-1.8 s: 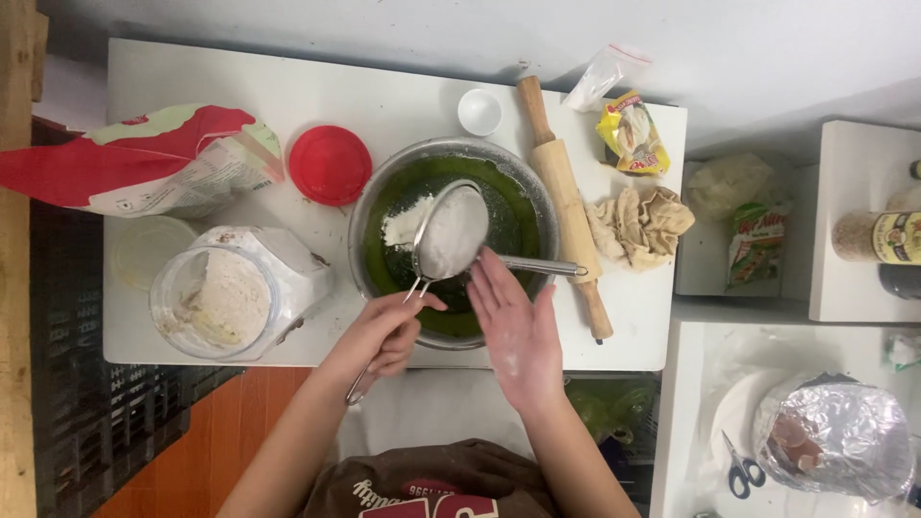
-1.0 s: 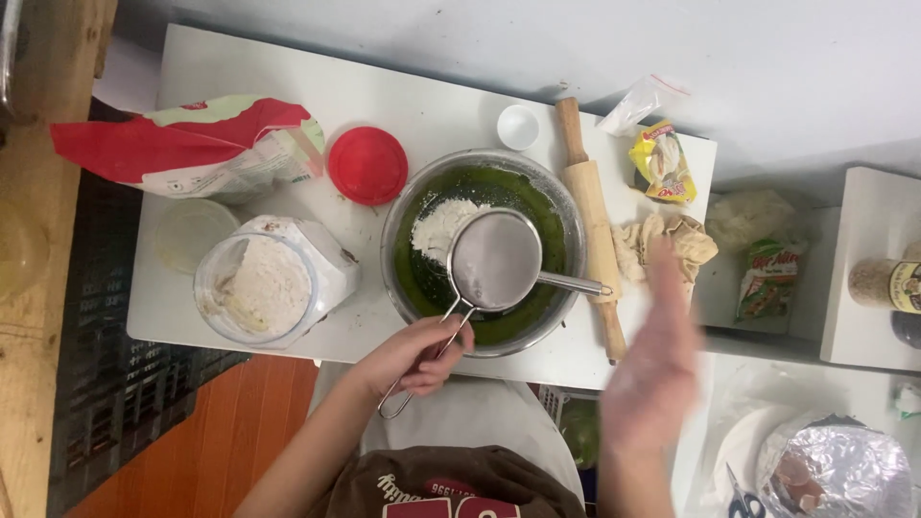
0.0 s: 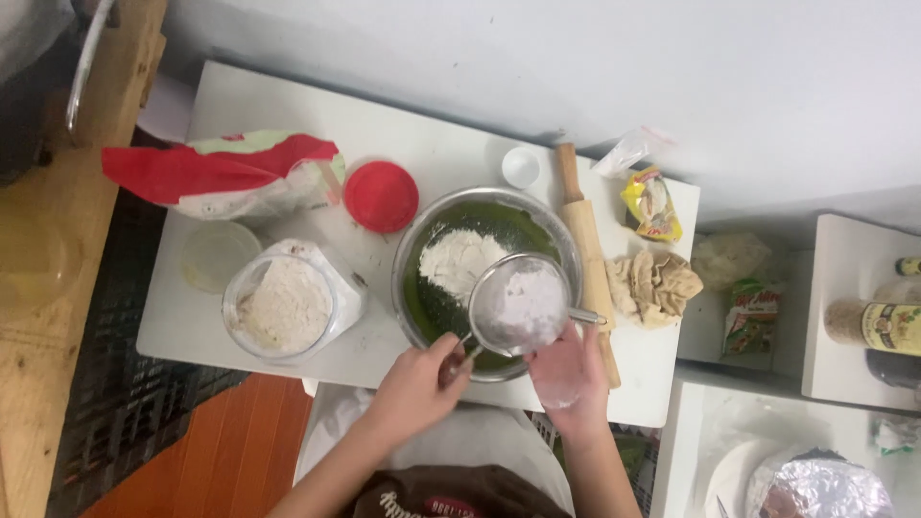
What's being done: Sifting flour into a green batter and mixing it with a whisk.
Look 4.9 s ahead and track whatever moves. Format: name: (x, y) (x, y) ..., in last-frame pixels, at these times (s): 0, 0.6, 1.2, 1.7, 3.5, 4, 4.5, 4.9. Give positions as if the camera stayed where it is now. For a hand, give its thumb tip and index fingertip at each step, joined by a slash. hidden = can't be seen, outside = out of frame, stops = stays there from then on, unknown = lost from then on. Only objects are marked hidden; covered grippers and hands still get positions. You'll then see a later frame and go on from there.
metal mesh sieve: (517, 305) (535, 299) (537, 301) (533, 304) hidden hidden outside outside
left hand: (468, 371)/(459, 361) (483, 353)/(468, 313) (488, 360)/(463, 332) (485, 365)/(462, 336) unknown
right hand: (596, 323)/(543, 298) (599, 308)/(569, 284) (559, 297)/(552, 281) (534, 303)/(540, 286) (590, 316)/(563, 301) (533, 336)/(534, 313) (563, 309)/(529, 291) (577, 301)/(517, 275)

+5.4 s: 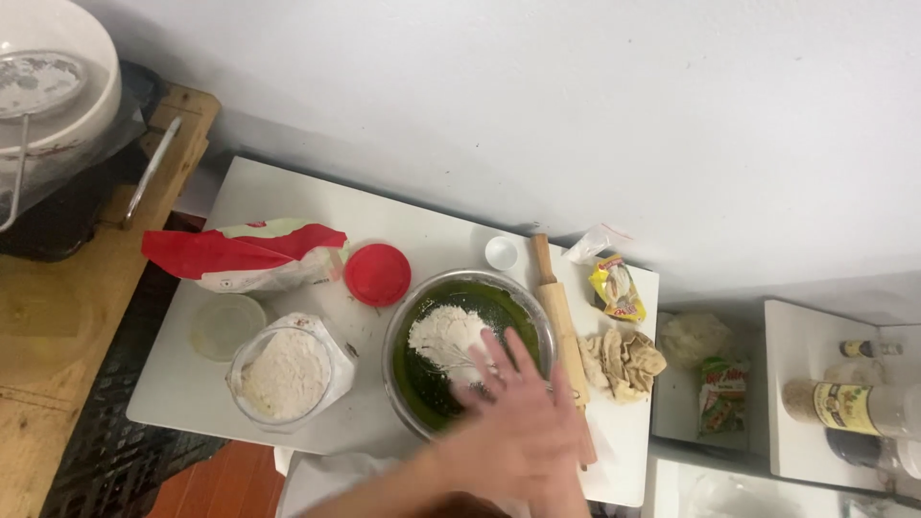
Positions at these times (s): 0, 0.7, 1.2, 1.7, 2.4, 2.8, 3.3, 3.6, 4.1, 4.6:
metal whisk: (460, 360) (485, 365) (500, 368) (480, 385) (497, 374) (475, 380) (490, 394) (462, 381) (510, 389) (483, 379)
steel mixing bowl of green batter: (469, 357) (469, 357) (469, 357) (469, 357) (446, 357) (443, 353) (446, 347) (446, 352) (452, 356) (453, 365)
left hand: (555, 484)/(583, 431) (492, 415)/(523, 364) (427, 472)/(441, 448) (384, 412)/(392, 424) (384, 389)/(390, 393) (384, 385)/(394, 382) (383, 379)/(387, 387) (381, 371)/(388, 377) (385, 371)/(389, 374) (389, 372)/(392, 382)
right hand: (562, 361)/(504, 330) (562, 380)/(513, 352) (517, 365)/(519, 339) (509, 423)/(519, 412) (503, 408)/(520, 412) (491, 412)/(503, 402) (512, 430)/(522, 423) (488, 410)/(494, 394) (518, 415)/(529, 413) (499, 408)/(505, 395)

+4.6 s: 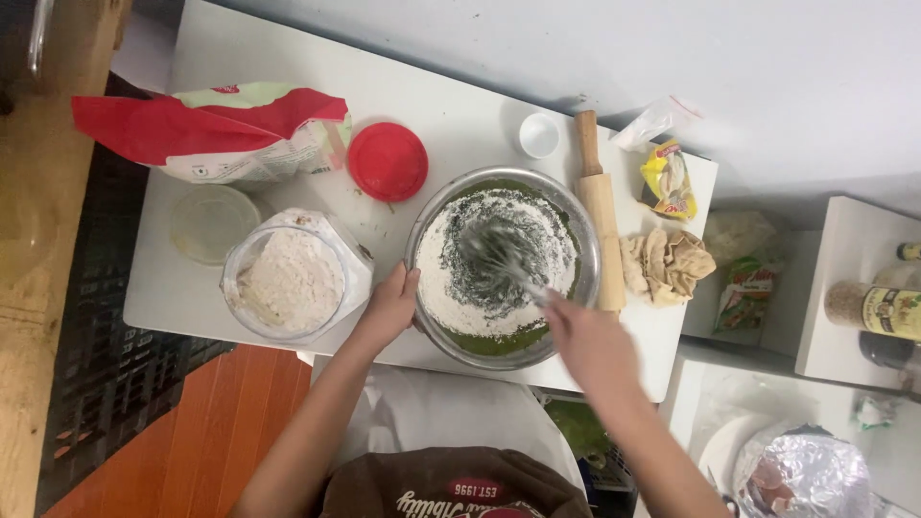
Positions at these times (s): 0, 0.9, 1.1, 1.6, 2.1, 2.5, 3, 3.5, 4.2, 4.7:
metal whisk: (524, 281) (535, 297) (533, 268) (519, 313) (554, 267) (539, 255) (554, 237) (559, 314) (572, 270) (558, 274)
right hand: (543, 311)/(548, 297) (571, 342)/(567, 315) (559, 310)/(560, 292) (548, 342)/(547, 336) (571, 299)/(582, 296) (560, 281)/(569, 274) (573, 258)/(583, 269) (593, 373)/(586, 328) (592, 305)/(606, 294) (578, 306)/(585, 302)

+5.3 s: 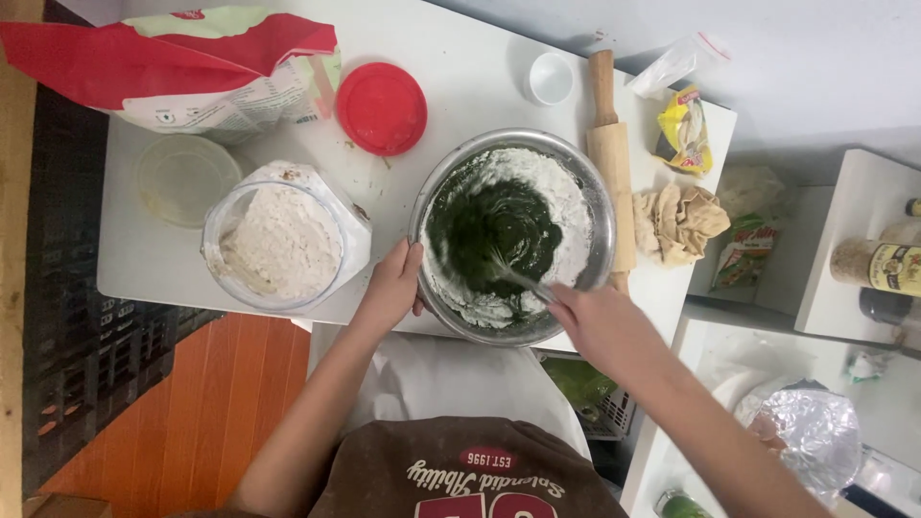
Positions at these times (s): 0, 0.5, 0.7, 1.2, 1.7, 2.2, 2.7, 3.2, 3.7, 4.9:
metal whisk: (515, 278) (542, 291) (545, 231) (513, 260) (537, 293) (560, 286) (584, 266) (591, 251) (608, 232) (573, 304)
left hand: (421, 247)/(426, 264) (415, 248)/(428, 252) (418, 251)/(427, 261) (421, 247)/(426, 262) (418, 246)/(424, 264) (415, 248)/(425, 262) (417, 252)/(429, 262) (418, 248)/(423, 269) (419, 260)/(429, 276) (434, 296)/(444, 313)
right hand: (552, 297)/(553, 294) (560, 309)/(551, 282) (568, 267)/(581, 246) (556, 285)/(555, 276) (553, 304)/(553, 288) (577, 305)/(578, 295) (611, 283)/(596, 274) (618, 280)/(612, 263) (642, 257)/(633, 237) (608, 337)/(613, 337)

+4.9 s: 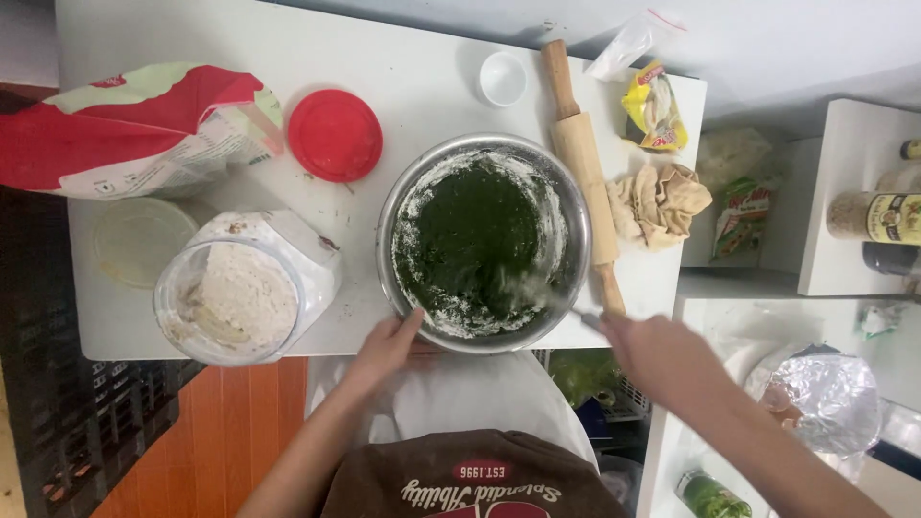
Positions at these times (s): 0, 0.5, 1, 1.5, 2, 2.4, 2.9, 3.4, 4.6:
metal whisk: (561, 305) (579, 275) (596, 288) (599, 276) (591, 297) (594, 294) (589, 265) (570, 317) (592, 310)
left hand: (420, 314)/(434, 328) (448, 336)/(452, 342) (463, 353)/(447, 326) (412, 320)/(435, 328) (396, 227)/(391, 238) (394, 248)/(402, 254) (389, 209)/(399, 210) (389, 260)/(397, 252) (430, 227)/(393, 178)
right hand: (598, 336)/(606, 335) (623, 335)/(620, 320) (644, 314)/(648, 306) (644, 305)/(653, 295) (628, 317)/(635, 314) (622, 312)/(627, 320) (628, 294)/(635, 290) (614, 346)/(618, 358) (623, 341)/(629, 330)

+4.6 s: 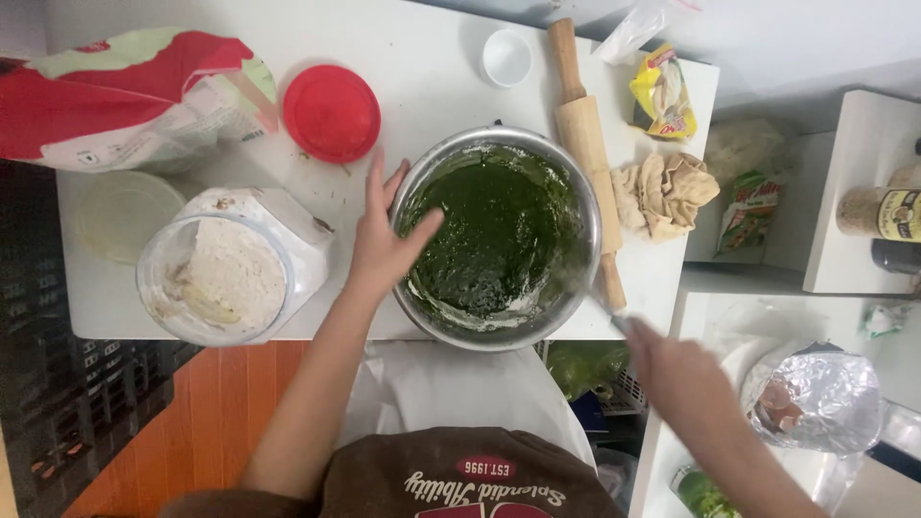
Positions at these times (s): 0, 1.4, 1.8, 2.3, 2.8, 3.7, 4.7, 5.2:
metal whisk: (596, 299) (604, 269) (594, 290) (546, 333) (558, 331) (492, 294) (513, 291) (545, 284)
steel mixing bowl of green batter: (494, 237) (499, 248) (489, 238) (505, 244) (503, 251) (510, 250) (504, 247) (502, 249)
left hand: (433, 208)/(395, 156) (409, 246)/(405, 220) (404, 275)/(392, 251) (409, 230)/(406, 195) (412, 267)/(408, 246) (422, 259)/(414, 239) (411, 229)/(396, 193) (264, 348)/(88, 287)
right hand: (627, 332)/(634, 321) (639, 285)/(639, 284) (632, 328)/(636, 328) (593, 363)/(593, 368) (587, 364)/(583, 360) (528, 341)/(529, 319) (552, 318)/(552, 294) (600, 329)/(611, 293)

